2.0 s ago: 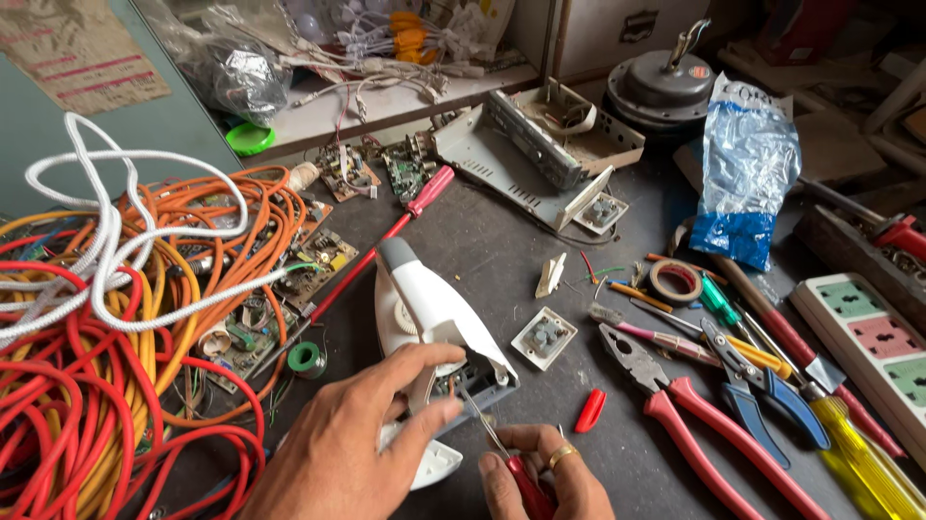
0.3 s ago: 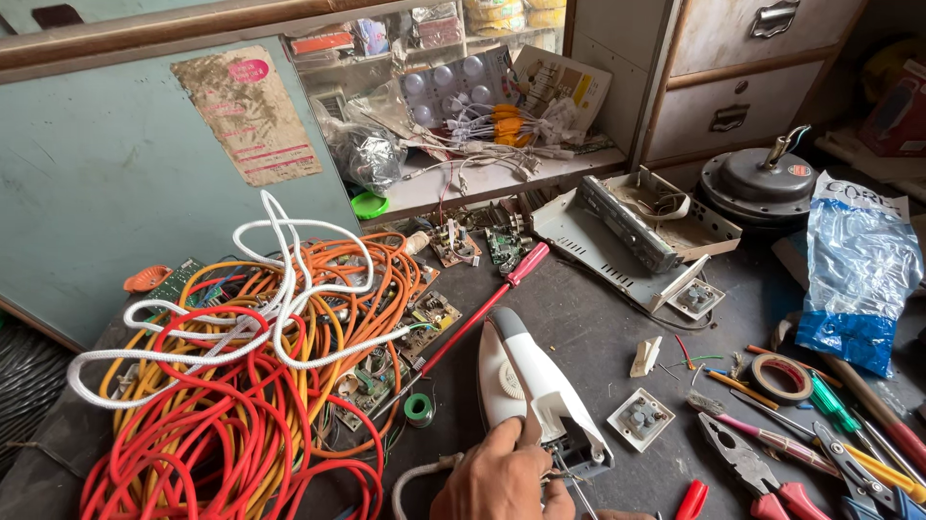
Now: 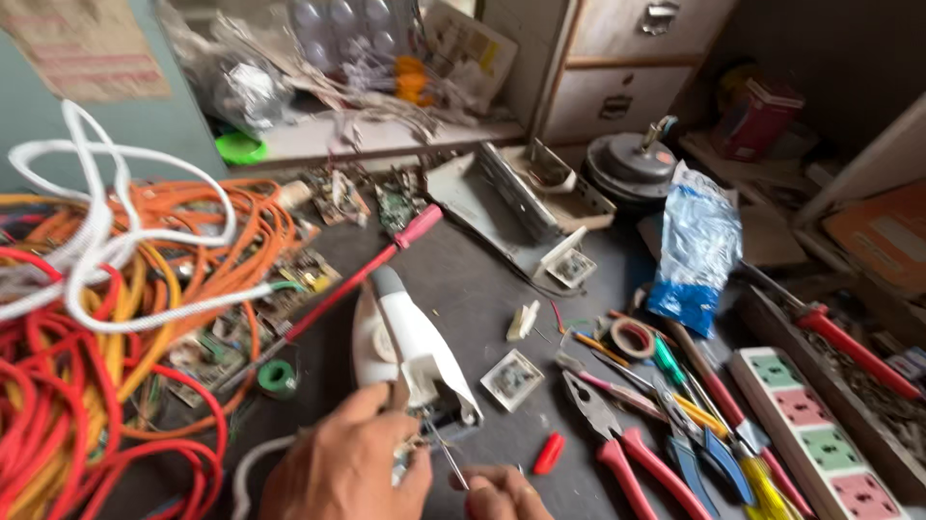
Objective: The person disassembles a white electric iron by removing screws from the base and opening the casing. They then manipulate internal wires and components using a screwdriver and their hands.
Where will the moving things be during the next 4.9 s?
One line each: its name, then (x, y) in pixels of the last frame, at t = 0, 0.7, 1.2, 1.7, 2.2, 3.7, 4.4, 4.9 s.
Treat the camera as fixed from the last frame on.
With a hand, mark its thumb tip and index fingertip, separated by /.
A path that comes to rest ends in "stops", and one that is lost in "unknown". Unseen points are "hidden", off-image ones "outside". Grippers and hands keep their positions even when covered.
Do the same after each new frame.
white electric iron: (408, 354) (465, 354) (462, 353) stops
small red-handled screwdriver: (463, 481) (537, 495) (523, 484) (523, 483) (521, 481) outside stops
off-white braided power cord of the iron: (246, 462) (325, 464) stops
left hand: (436, 450)/(428, 425) (481, 448)/(468, 432) (481, 447)/(466, 426) (480, 445)/(466, 435) (478, 442)/(465, 432) (478, 444)/(471, 430) (476, 440)/(456, 416) (477, 443)/(460, 417)
right hand: (491, 491)/(489, 490) (525, 485)/(533, 473) (528, 475)/(527, 474) (530, 469)/(528, 469) (522, 472)/(526, 472) (486, 428)/(491, 413) (500, 415)/(493, 423) (495, 416)/(493, 423)

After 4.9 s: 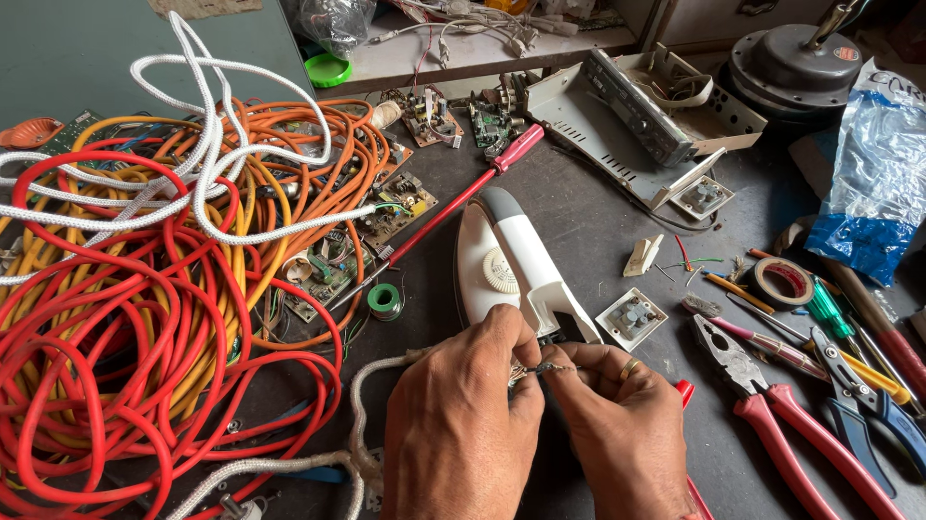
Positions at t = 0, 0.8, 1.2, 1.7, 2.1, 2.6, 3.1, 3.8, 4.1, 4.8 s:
left hand: (534, 380)/(517, 349) (528, 384)/(519, 350) (531, 382)/(513, 360) (530, 386)/(518, 370) (529, 386)/(519, 374) (527, 401)/(526, 373) (542, 393)/(537, 374) stops
right hand: (552, 352)/(547, 360) (533, 367)/(546, 363) (537, 383)/(558, 349) (532, 385)/(556, 352) (546, 388)/(566, 365) (562, 420)/(584, 394) (569, 395)/(577, 377) (584, 390)/(568, 380) (574, 391)/(572, 359) (578, 405)/(580, 366)

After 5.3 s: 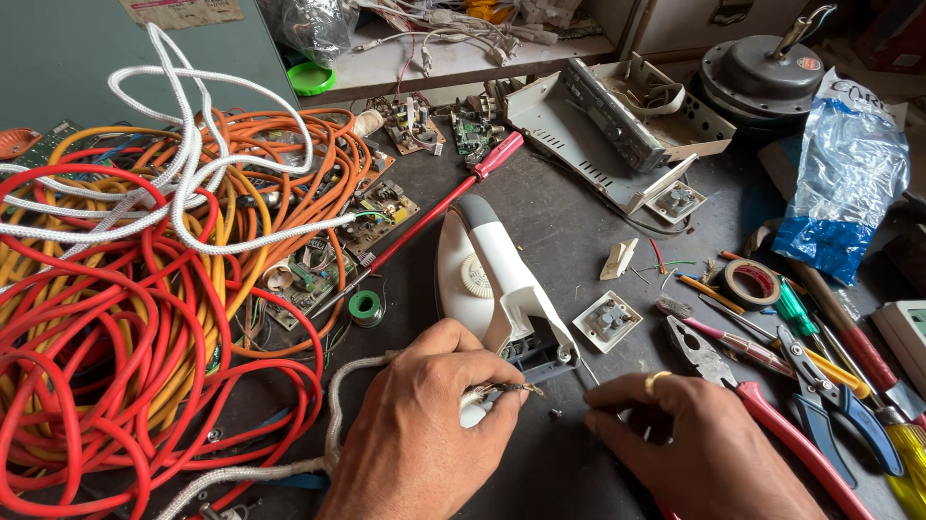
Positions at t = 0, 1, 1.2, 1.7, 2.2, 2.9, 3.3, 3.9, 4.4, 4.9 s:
white electric iron: (495, 280) (495, 280) (495, 276) (497, 277) (494, 273) (497, 273) (493, 260) (497, 271) stops
small red-handled screwdriver: (637, 441) (617, 505) (579, 456) (565, 439) (554, 430) (559, 453) (576, 488) (560, 448) (559, 440) (559, 434)
off-white braided power cord of the iron: (336, 380) (343, 378) (345, 373) (343, 380) (343, 377) (347, 392) outside (341, 384) (342, 376) (342, 376)
left hand: (516, 396)/(508, 378) (497, 372)/(479, 321) (495, 370)/(478, 329) (497, 355)/(484, 322) (492, 346)/(473, 328) (497, 351)/(475, 338) (499, 346)/(479, 330) stops
right hand: (592, 431)/(591, 410) (615, 454)/(607, 443) (584, 437)/(557, 445) (561, 401)/(532, 414) (549, 398)/(525, 414) (557, 418)/(526, 430) (562, 410)/(525, 420) (556, 401)/(517, 413) (556, 389)/(513, 409) (567, 399)/(519, 397)

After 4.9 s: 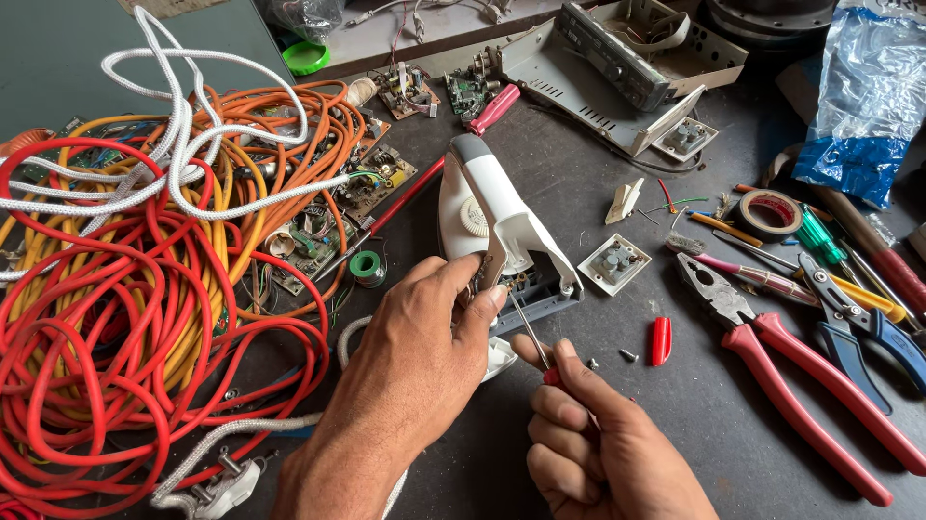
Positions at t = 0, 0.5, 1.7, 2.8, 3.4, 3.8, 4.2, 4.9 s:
small red-handled screwdriver: (553, 376) (558, 372) (559, 385) (590, 374) (579, 366) (579, 372) (572, 381) (582, 397)
left hand: (493, 292)/(475, 290) (495, 291)/(474, 284) (499, 308)/(478, 289) (509, 315)/(504, 296) (495, 327)/(487, 300) (500, 325)/(502, 292) (491, 330)/(498, 281) (496, 337)/(498, 314)
right hand: (572, 350)/(525, 353) (539, 366)/(548, 352) (549, 365)/(532, 382) (564, 371)/(573, 362) (553, 375)/(557, 329) (552, 369)/(549, 317) (548, 376)/(540, 326) (566, 408)/(576, 390)

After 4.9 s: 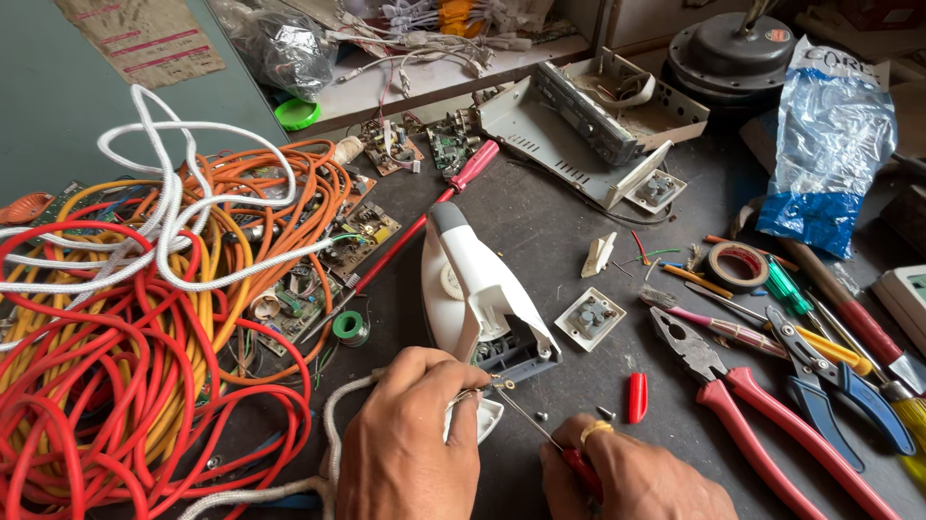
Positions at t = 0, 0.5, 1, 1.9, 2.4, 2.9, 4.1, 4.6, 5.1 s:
small red-handled screwdriver: (567, 454) (575, 443) (556, 436) (544, 426) (544, 424) (542, 425) (539, 415) (550, 427) (549, 420)
left hand: (478, 399)/(480, 376) (474, 400)/(463, 356) (477, 404)/(465, 353) (481, 399)/(481, 341) (484, 395)/(478, 338) (484, 399)/(481, 342) (478, 389)/(474, 339) (478, 383)/(471, 328) (473, 380)/(473, 326)
right hand: (551, 466)/(562, 445) (545, 440)/(548, 412) (539, 436)/(544, 400) (523, 395)/(508, 408) (521, 400)/(517, 403) (524, 407)/(519, 396) (521, 395)/(511, 390) (521, 415)/(521, 370) (519, 402)/(523, 372)

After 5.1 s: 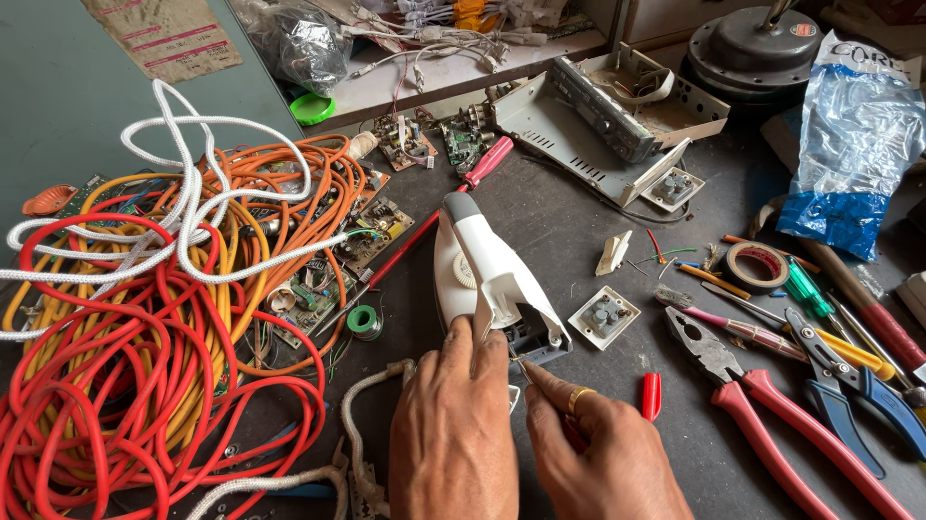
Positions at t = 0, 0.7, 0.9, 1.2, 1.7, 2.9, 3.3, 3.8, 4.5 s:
small red-handled screwdriver: (561, 416) (586, 419) (612, 393) (641, 380) (592, 349) (562, 365) (567, 362) (583, 354) (570, 380)
left hand: (485, 373)/(486, 319) (493, 371)/(488, 323) (487, 377)/(485, 328) (494, 375)/(492, 338) (503, 375)/(497, 337) (463, 372)/(465, 324) (470, 374)/(466, 324) (483, 364)/(478, 333) (488, 379)/(447, 307)
right hand: (531, 397)/(535, 367) (565, 421)/(567, 392) (575, 381)/(583, 364) (595, 369)/(614, 369) (554, 340)/(565, 341) (527, 361)/(537, 340) (534, 358)/(545, 330) (550, 351)/(555, 323) (576, 407)/(566, 356)

